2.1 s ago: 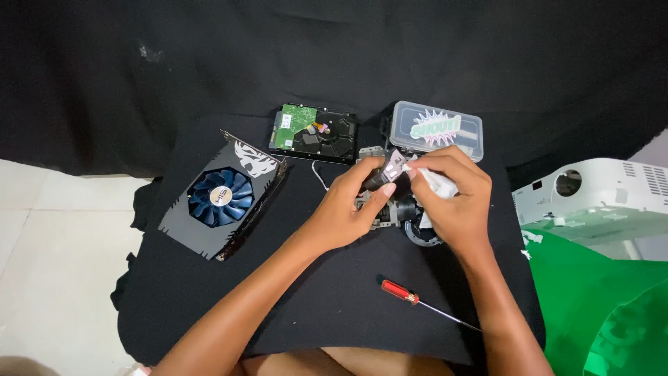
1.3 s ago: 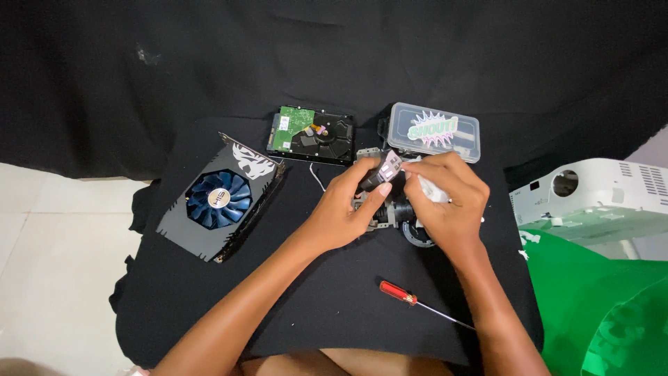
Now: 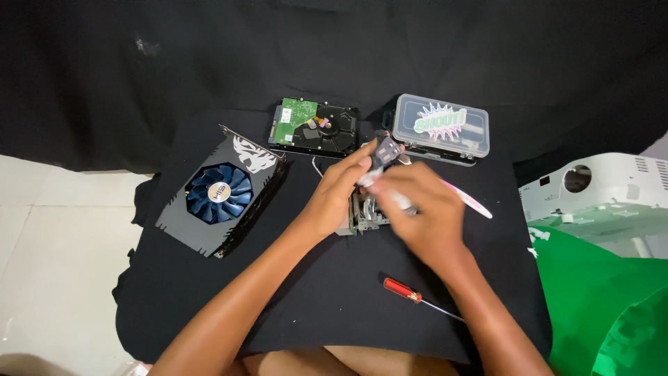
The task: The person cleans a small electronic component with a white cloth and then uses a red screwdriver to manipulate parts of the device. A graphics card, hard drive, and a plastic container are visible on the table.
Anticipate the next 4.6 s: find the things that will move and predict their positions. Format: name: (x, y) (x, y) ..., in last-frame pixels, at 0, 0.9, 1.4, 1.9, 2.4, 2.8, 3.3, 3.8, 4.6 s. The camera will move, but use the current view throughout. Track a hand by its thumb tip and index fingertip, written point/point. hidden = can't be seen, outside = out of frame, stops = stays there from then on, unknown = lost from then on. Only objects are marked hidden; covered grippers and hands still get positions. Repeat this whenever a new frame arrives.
small black plastic component with metal plate: (384, 156) (380, 152) (383, 147) (376, 152) (363, 142) (364, 133) (373, 144) (369, 142) (380, 145)
white cleaning cloth: (388, 192) (390, 196) (394, 185) (392, 183) (379, 192) (395, 183) (416, 172) (406, 184) (413, 180)
left hand: (362, 162)/(377, 139) (388, 172)/(382, 130) (361, 159)/(377, 148) (357, 145)/(387, 149) (346, 136)/(373, 134) (360, 139)/(373, 141) (381, 168)/(382, 164) (372, 162)/(373, 165) (388, 165)/(395, 156)
right hand: (378, 183)/(372, 184) (376, 182)/(372, 189) (382, 178)/(377, 171) (380, 176)/(376, 172) (365, 180)/(359, 179) (383, 172)/(383, 167) (396, 160)/(400, 145) (386, 171)/(393, 154) (395, 169)/(403, 146)

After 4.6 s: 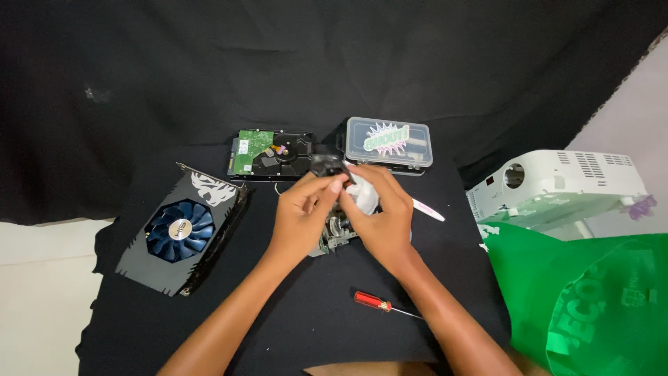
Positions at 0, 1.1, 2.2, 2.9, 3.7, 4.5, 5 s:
white cleaning cloth: (361, 195) (377, 176) (366, 195) (363, 190) (361, 199) (356, 199) (352, 198)
left hand: (339, 184)/(345, 175) (328, 180)/(339, 189) (329, 182)/(339, 205) (323, 183)/(334, 196) (335, 184)/(340, 202) (338, 186)/(339, 204) (333, 194)/(324, 153)
right hand: (345, 187)/(348, 166) (373, 172)/(368, 152) (349, 186)/(341, 185) (354, 183)/(356, 173) (346, 185)/(339, 180) (349, 183)/(346, 176) (341, 188)/(334, 174)

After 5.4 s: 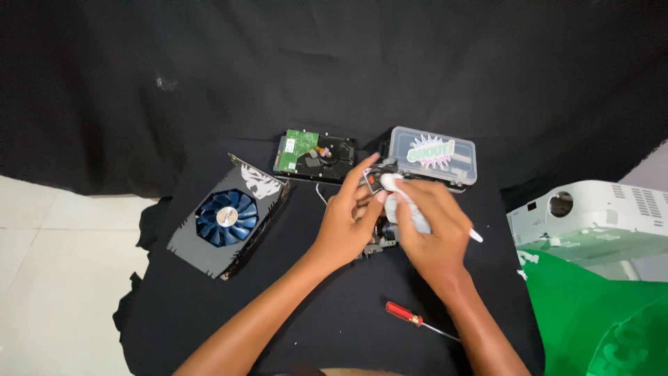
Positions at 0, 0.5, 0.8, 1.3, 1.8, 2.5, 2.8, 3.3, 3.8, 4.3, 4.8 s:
small black plastic component with metal plate: (380, 175) (384, 184) (385, 184) (388, 191) (387, 194) (390, 198) (391, 194) (387, 189) (381, 197) (383, 192) (386, 181)
white cleaning cloth: (404, 206) (426, 195) (421, 191) (404, 195) (408, 207) (411, 215) (415, 211) (404, 203) (402, 212) (404, 217) (399, 207)
left hand: (375, 197)/(374, 160) (380, 197)/(380, 160) (376, 197)/(375, 162) (382, 204)/(390, 171) (377, 207)/(390, 173) (383, 210)/(398, 177) (379, 207)/(389, 172) (385, 207)/(384, 163) (383, 210)/(388, 163) (380, 206)/(382, 161) (382, 199)/(384, 161)
right hand: (400, 194)/(394, 182) (443, 180)/(442, 168) (430, 186)/(425, 181) (405, 186)/(405, 185) (406, 194)/(410, 182) (414, 196)/(414, 186) (424, 194)/(420, 182) (402, 192)/(398, 185) (393, 195)/(383, 191) (391, 201)/(382, 199) (392, 192)/(400, 189)

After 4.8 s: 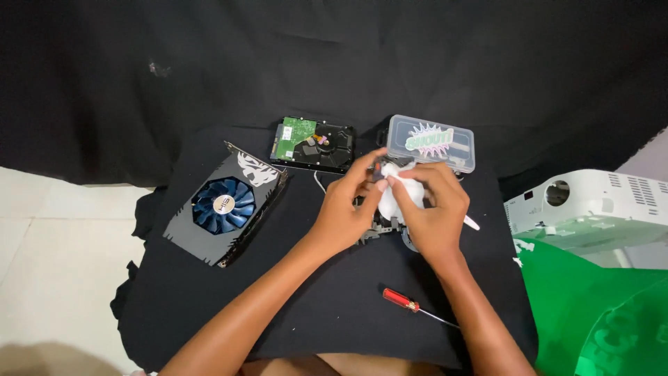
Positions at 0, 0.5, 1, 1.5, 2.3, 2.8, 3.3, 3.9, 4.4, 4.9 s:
small black plastic component with metal plate: (386, 168) (400, 181) (401, 177) (382, 168) (377, 161) (362, 163) (366, 171) (361, 179) (368, 175) (351, 162)
white cleaning cloth: (400, 194) (411, 206) (403, 211) (409, 205) (388, 206) (383, 206) (390, 205) (411, 195) (374, 212) (459, 193)
left hand: (382, 186)/(385, 148) (393, 194)/(403, 159) (391, 194)/(397, 159) (375, 179)/(375, 145) (377, 179)/(369, 145) (359, 170)/(355, 144) (367, 184)/(361, 132) (346, 158)/(387, 161) (351, 163)/(387, 153) (333, 141)/(365, 139)
right hand: (392, 179)/(400, 177) (407, 181)/(404, 169) (403, 180)/(401, 168) (428, 176)/(424, 160) (385, 197)/(377, 183) (381, 199)/(381, 202) (379, 197)/(386, 182) (419, 179)/(421, 180) (374, 199)/(371, 199) (477, 177)/(483, 174)

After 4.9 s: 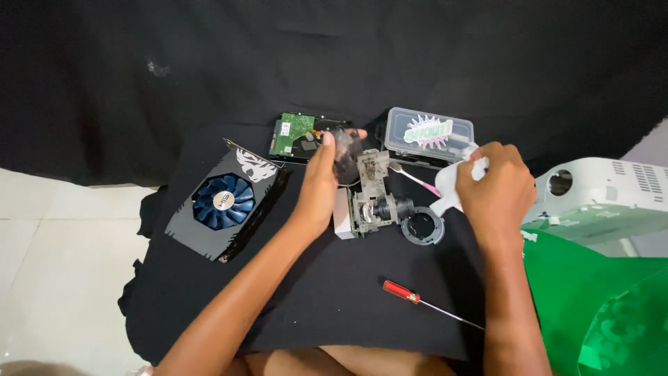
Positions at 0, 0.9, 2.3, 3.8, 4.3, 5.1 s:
small black plastic component with metal plate: (347, 155) (386, 167) (367, 196) (365, 196) (369, 199) (375, 206)
projector lens assembly with metal frame: (373, 202) (373, 202) (361, 205) (360, 206) (362, 205) (366, 209)
left hand: (327, 135)/(360, 131) (386, 204)/(383, 189) (335, 178)/(351, 174) (336, 177)/(351, 176) (370, 207)/(370, 190) (362, 210)/(369, 215)
right hand: (474, 167)/(480, 164) (395, 177)/(395, 152) (363, 216)/(368, 186) (380, 213)/(365, 189) (383, 214)/(375, 196) (418, 235)/(418, 237)

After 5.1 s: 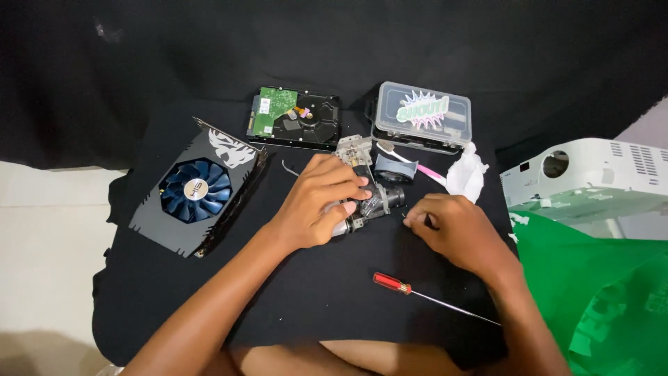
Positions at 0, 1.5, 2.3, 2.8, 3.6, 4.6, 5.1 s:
right hand: (413, 222)/(413, 225) (380, 216)/(372, 219) (378, 218)/(376, 219) (376, 216)/(372, 211) (379, 214)/(372, 213) (386, 211)/(382, 210) (377, 212)/(379, 213)

